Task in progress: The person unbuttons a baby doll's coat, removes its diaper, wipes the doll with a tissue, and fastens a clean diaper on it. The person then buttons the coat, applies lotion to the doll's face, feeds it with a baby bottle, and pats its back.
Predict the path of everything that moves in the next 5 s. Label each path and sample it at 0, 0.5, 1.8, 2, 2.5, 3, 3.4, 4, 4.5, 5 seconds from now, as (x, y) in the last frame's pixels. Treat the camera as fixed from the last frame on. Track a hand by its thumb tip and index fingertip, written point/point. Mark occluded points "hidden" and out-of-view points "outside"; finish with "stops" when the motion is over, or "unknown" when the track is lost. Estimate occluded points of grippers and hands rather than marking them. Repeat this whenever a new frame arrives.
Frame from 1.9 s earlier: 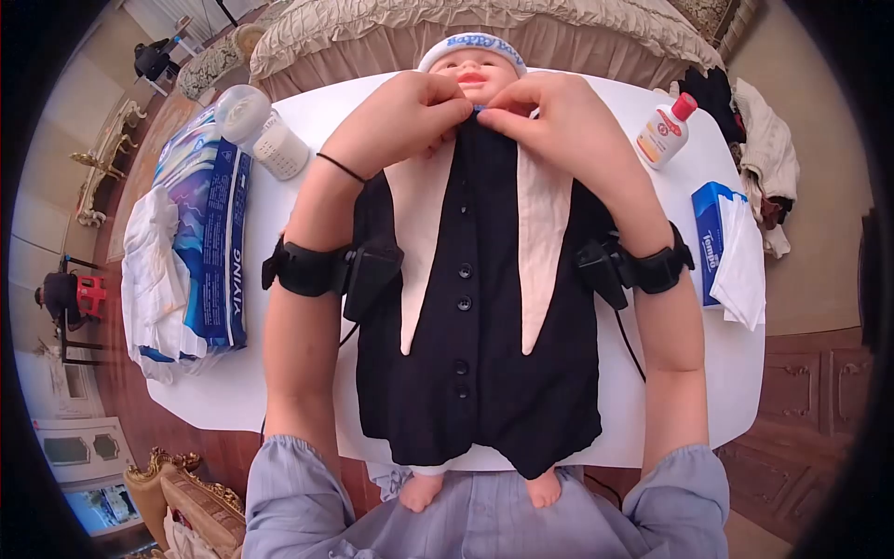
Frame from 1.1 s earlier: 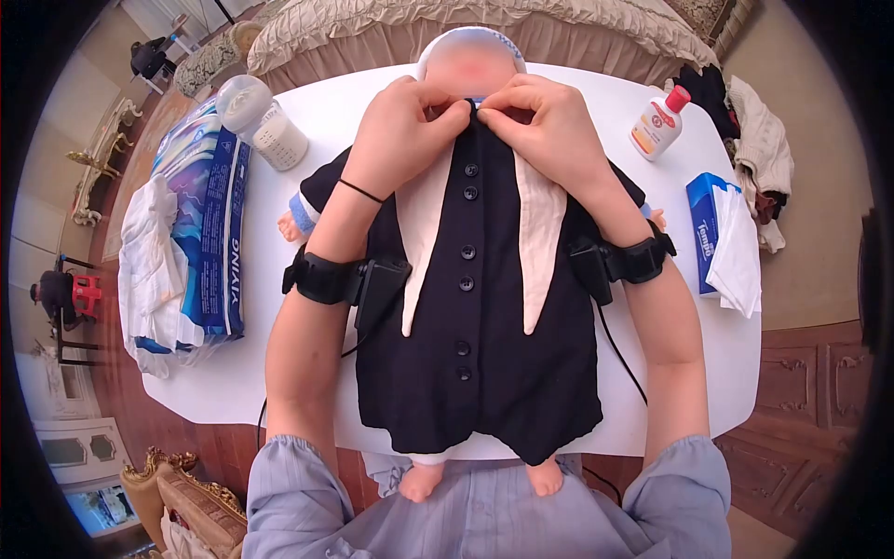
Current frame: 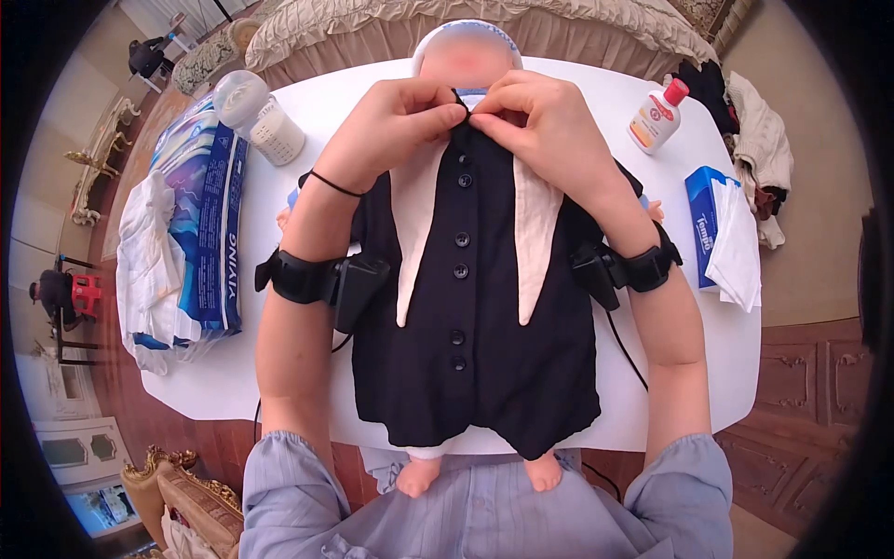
black doll coat with cream lapels: (471, 259) (469, 260) (472, 267) (470, 268) (475, 267) (471, 270) (461, 286) (465, 279) (463, 316) (463, 309)
left hand: (464, 115)/(454, 127) (471, 136)/(422, 155) (461, 174)/(444, 176) (464, 159)/(457, 162) (464, 151)/(436, 175) (464, 175)/(451, 189) (460, 175)/(452, 200) (458, 180)/(447, 191) (506, 242)/(430, 247) (469, 236)/(444, 236)
right hand: (479, 120)/(483, 108) (493, 106)/(491, 95) (484, 171)/(482, 159) (485, 170)/(482, 159) (496, 155)/(494, 146) (486, 191)/(495, 169) (484, 187)/(489, 174) (484, 189)/(487, 181) (512, 192)/(512, 169) (497, 241)/(503, 223)

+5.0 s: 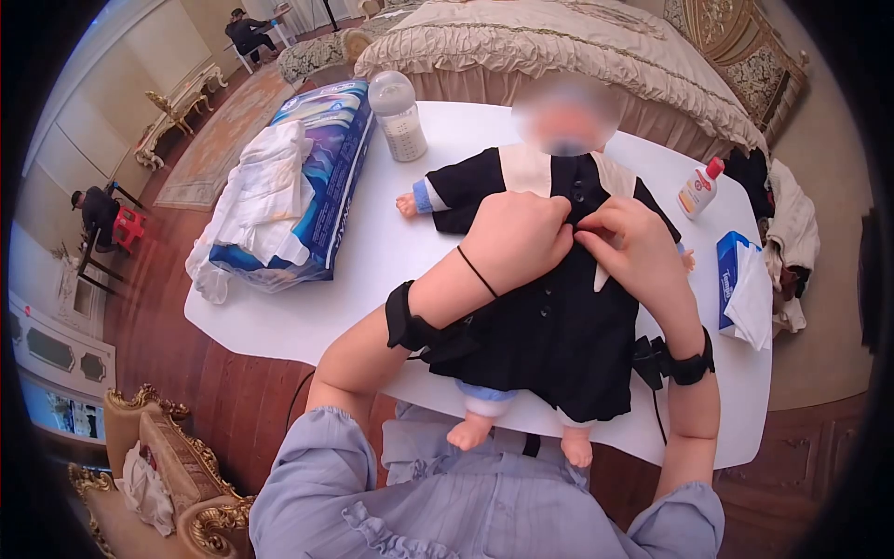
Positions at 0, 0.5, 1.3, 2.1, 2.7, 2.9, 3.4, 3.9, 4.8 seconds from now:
black doll coat with cream lapels: (552, 282) (554, 277) (559, 290) (551, 291) (554, 291) (556, 293) (553, 286) (554, 282) (549, 318)
left hand: (567, 231)/(549, 229) (572, 217)/(560, 229) (565, 252)/(549, 245) (564, 250)/(551, 252) (572, 245)/(548, 247) (577, 250)/(558, 256) (556, 240)/(539, 256) (561, 230)/(529, 246) (545, 301)/(533, 299)
right hand: (586, 236)/(590, 226) (581, 233)/(586, 225) (581, 264)/(590, 252) (582, 254)/(588, 245) (586, 255)/(592, 252) (582, 258)/(588, 257) (577, 255)/(582, 249) (598, 239)/(602, 227) (561, 311)/(570, 297)

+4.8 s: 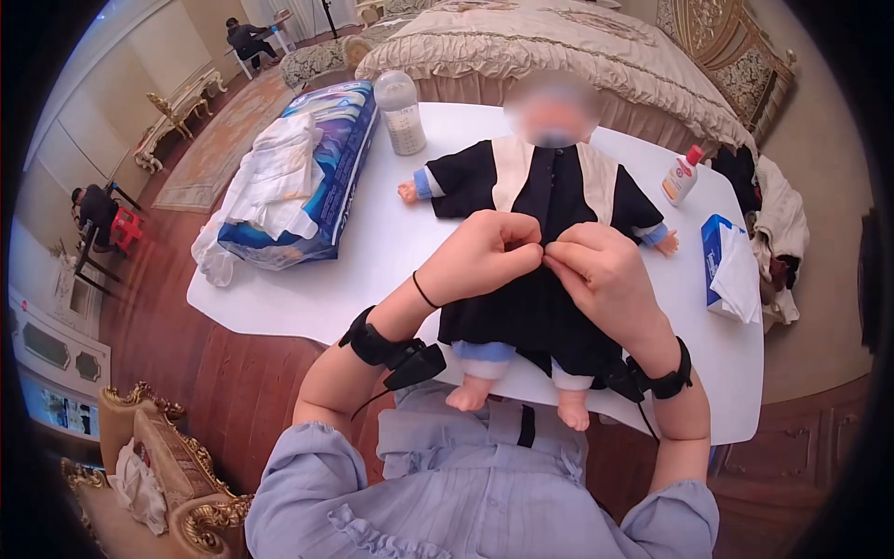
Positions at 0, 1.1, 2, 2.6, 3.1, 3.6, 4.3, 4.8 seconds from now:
black doll coat with cream lapels: (539, 273) (539, 269) (548, 270) (543, 274) (537, 272) (541, 274) (537, 277) (442, 256)
left hand: (535, 256)/(524, 258) (536, 237)/(522, 242) (540, 261)/(530, 255) (535, 265)/(528, 261) (526, 264)/(526, 271) (531, 256)/(522, 261) (528, 250)/(528, 256) (379, 235)/(385, 233)
right hand: (549, 264)/(557, 252) (555, 256)/(557, 249) (567, 241)/(578, 235) (554, 275)/(561, 268) (550, 273)/(553, 265) (553, 263)/(554, 259) (550, 268)/(554, 263) (659, 231)/(663, 228)

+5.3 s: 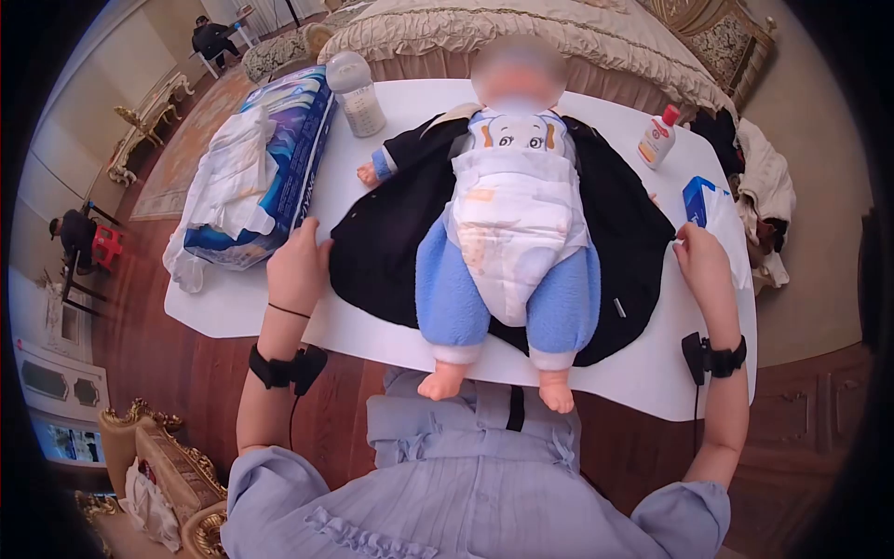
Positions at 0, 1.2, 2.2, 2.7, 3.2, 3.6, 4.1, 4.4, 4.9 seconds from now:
black doll coat with cream lapels: (391, 235) (374, 263) stops
stained white diaper: (514, 231) (506, 229) (527, 245) (526, 233) (522, 228) (555, 245) (535, 386) (564, 420) (566, 422)
left hand: (323, 240)/(315, 232) (426, 176)/(418, 180) (535, 188)/(531, 177) (538, 194)/(537, 156) (528, 175)/(510, 148) (544, 201)/(541, 179) (501, 461)/(502, 450) (517, 440)/(518, 432) (518, 432)/(519, 420)
right hand: (680, 244)/(686, 242) (526, 214)/(525, 202) (549, 195)/(569, 199) (630, 212)/(638, 220) (586, 364)/(561, 341) (553, 377)/(546, 367) (537, 334)/(541, 308) (472, 364)/(464, 351) (457, 368)/(442, 353)

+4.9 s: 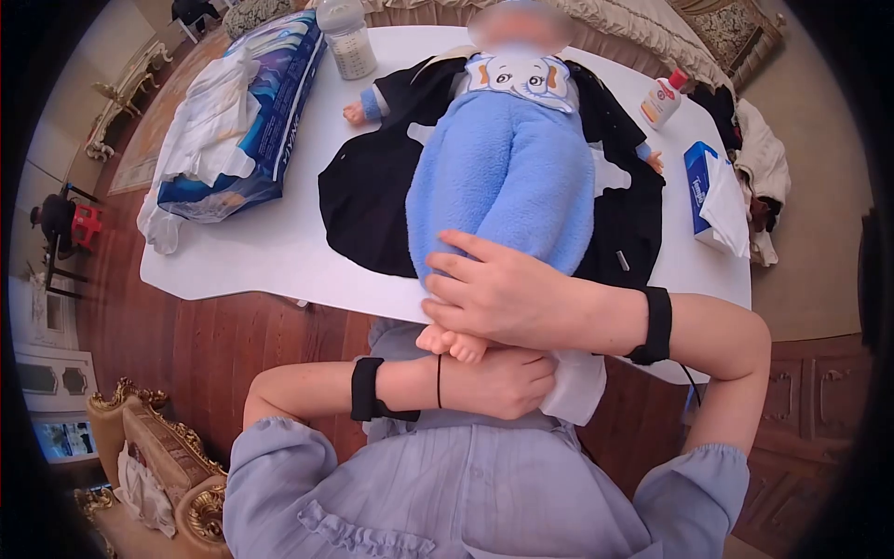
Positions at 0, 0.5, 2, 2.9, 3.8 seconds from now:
baby doll: (506, 161) (521, 104) (510, 165) (522, 154) (522, 154)
stained white diaper: (573, 380) (553, 352) (340, 178) (400, 189) (705, 114)
left hand: (521, 391)/(522, 378) (505, 412)/(513, 401) (323, 119)/(324, 103) (466, 285)/(469, 265) (405, 92)/(406, 79)
right hand: (458, 319)/(441, 302) (518, 239)/(517, 209) (514, 336)/(480, 312) (500, 304)/(499, 101) (727, 105)/(726, 106)

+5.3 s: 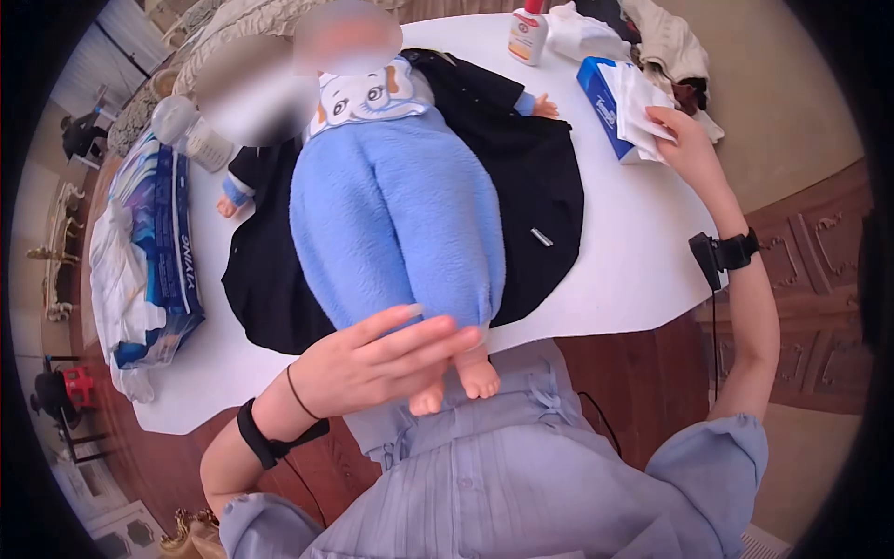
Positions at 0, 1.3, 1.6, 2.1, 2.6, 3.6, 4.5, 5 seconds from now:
baby doll: (388, 179) (380, 174) (372, 155) (349, 140) (355, 143) (362, 146) (349, 154) (367, 142)
white tissue: (640, 106) (575, 124) (587, 96) (368, 220) (375, 228) (398, 217) (386, 227) (360, 251)
left hand: (414, 367)/(452, 344) (442, 415)/(447, 385) (188, 245)/(327, 47) (141, 257)/(254, 43) (96, 295)/(225, 32) (47, 220)/(184, 8) unknown
right hand: (660, 137)/(649, 113) (607, 132)/(597, 114) (601, 134)/(593, 106) (423, 205)/(369, 190) (425, 203)/(375, 193) (452, 214)/(412, 205) (426, 215)/(399, 208) (397, 229)/(363, 231)

